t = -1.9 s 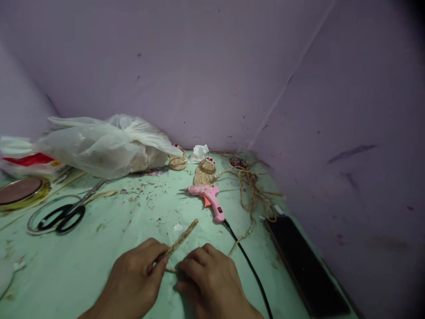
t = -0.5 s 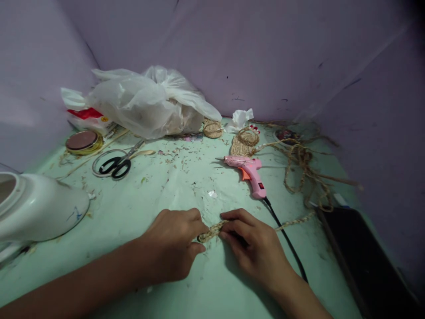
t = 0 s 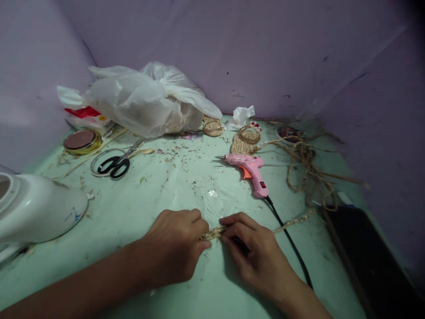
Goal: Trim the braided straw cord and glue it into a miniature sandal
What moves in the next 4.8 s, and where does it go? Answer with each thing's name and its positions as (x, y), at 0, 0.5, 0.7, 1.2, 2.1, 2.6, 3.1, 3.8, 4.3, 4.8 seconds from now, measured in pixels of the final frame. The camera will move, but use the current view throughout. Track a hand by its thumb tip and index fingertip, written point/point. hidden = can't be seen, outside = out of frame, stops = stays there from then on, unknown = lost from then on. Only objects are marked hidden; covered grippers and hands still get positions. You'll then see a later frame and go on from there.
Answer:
braided straw cord: (214, 233) (212, 229) (213, 225) (204, 225) (194, 207) (191, 198) (189, 192) stops
pink hot glue gun: (250, 167) (250, 167) (250, 167) (250, 167) (240, 169) (283, 187) (256, 56) (259, 202) (247, 200) (244, 201)
left hand: (206, 238)/(204, 238) (209, 230)/(202, 238) (215, 224)/(206, 231) (208, 211)/(201, 208) (192, 196)/(192, 193) (187, 187)/(187, 186) (188, 181)/(187, 182) stops
right hand: (230, 239)/(222, 243) (231, 236)/(218, 232) (228, 235)/(216, 231) (233, 242)/(226, 238) (249, 183)/(249, 183) (268, 211)/(257, 193) (246, 116)/(248, 88) (260, 226)/(253, 213) (248, 220)/(241, 208) (244, 220)/(238, 209)

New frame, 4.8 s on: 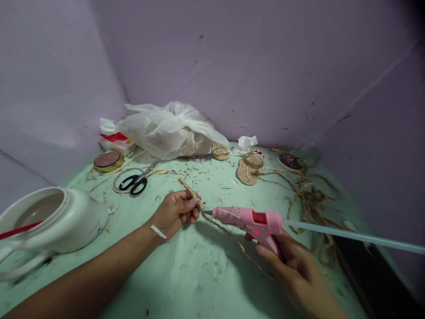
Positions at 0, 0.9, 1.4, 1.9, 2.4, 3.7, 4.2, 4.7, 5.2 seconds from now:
braided straw cord: (202, 212) (202, 217) (202, 218) (202, 220) stops
pink hot glue gun: (253, 223) (254, 224) (255, 224) (255, 225) (257, 225) (258, 225) (258, 226) (257, 226) (261, 228)
left hand: (201, 201)/(198, 203) (204, 202)/(200, 201) (204, 203)/(200, 203) (206, 207)/(208, 202) (206, 209)/(209, 202) (208, 211)/(202, 204) stops
right hand: (254, 242)/(248, 232) (256, 243)/(249, 232) (257, 246)/(251, 238) (257, 246)/(250, 235) (257, 245)/(251, 233) (259, 245)/(250, 233) (259, 245)/(252, 235) (260, 246)/(253, 238) (261, 251)/(253, 240)

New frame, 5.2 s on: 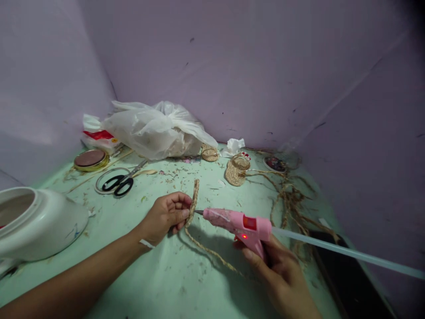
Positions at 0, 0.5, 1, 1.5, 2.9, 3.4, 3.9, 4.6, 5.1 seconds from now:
braided straw cord: (188, 222) (188, 222) (188, 224) (188, 224) (189, 226) (189, 227) (189, 228) (186, 234) (187, 234)
pink hot glue gun: (243, 227) (243, 225) (245, 226) (247, 223) hidden (259, 216) (236, 195) (214, 173) (214, 181)
left hand: (194, 212)/(190, 204) (194, 212)/(190, 205) (194, 214)/(190, 205) (194, 214)/(190, 206) (196, 217)/(192, 209) (197, 219)/(193, 210) (197, 219)/(194, 211) (194, 226)/(191, 216) (194, 219)/(192, 212)

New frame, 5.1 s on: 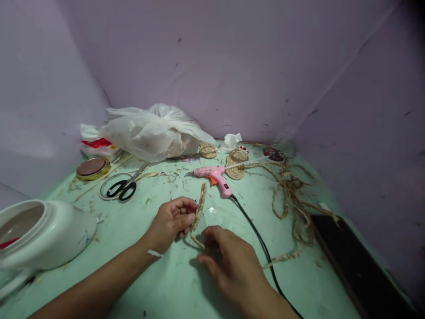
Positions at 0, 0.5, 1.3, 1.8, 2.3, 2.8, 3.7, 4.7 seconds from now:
braided straw cord: (193, 230) (197, 232) (197, 252) (204, 247) (198, 252) (190, 242) (193, 234) (195, 249)
left hand: (198, 216)/(196, 209) (201, 220)/(199, 213) (186, 222)/(200, 217) (194, 218)/(187, 228) (199, 229)/(190, 240) (186, 207)/(181, 211) (193, 211)/(182, 220) (198, 231)/(193, 238)
right hand: (204, 259)/(202, 242) (216, 233)/(211, 231) (219, 250)/(218, 258) (225, 249)/(223, 255) (217, 255)/(216, 256) (211, 270)/(192, 258) (211, 252)/(204, 251) (211, 245)/(206, 246)

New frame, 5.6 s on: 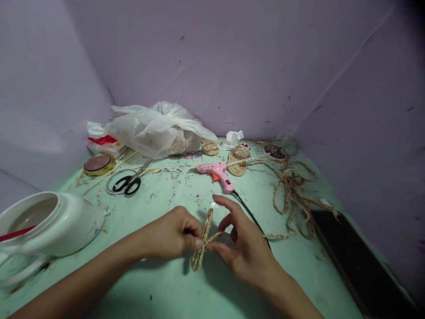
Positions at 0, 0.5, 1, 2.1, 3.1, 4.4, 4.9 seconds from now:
braided straw cord: (203, 245) (210, 228) (211, 230) (216, 229) (204, 230) stops
left hand: (205, 246)/(193, 255) (204, 234)/(201, 239) (199, 233)/(199, 234) (195, 234)/(198, 235) (190, 225)/(194, 212) (189, 226)/(197, 221) (194, 231)/(195, 235)
right hand: (211, 242)/(215, 203) (215, 234)/(216, 200) (222, 238)/(223, 204) (233, 229)/(225, 224) (218, 235)/(207, 230) stops

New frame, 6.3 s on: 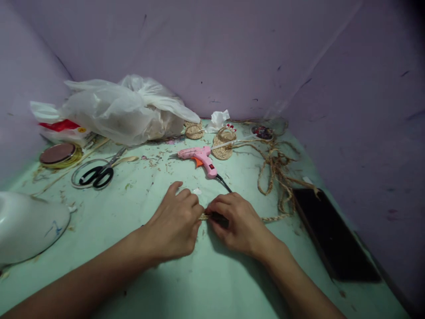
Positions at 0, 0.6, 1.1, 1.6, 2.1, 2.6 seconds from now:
braided straw cord: (204, 216) (207, 216) (203, 214) (208, 211) (208, 208) (192, 191)
pink hot glue gun: (201, 158) (201, 158) (201, 158) (201, 158) (200, 156) (206, 120)
left hand: (199, 222)/(200, 219) (194, 217)/(198, 220) (193, 216)/(199, 219) (192, 210)/(197, 210) (190, 210)/(197, 208) (177, 197)/(183, 193)
right hand: (214, 221)/(206, 217) (220, 218)/(212, 214) (217, 213)/(213, 216) (226, 208)/(223, 214) (208, 172)/(217, 171) (204, 148)/(200, 140)

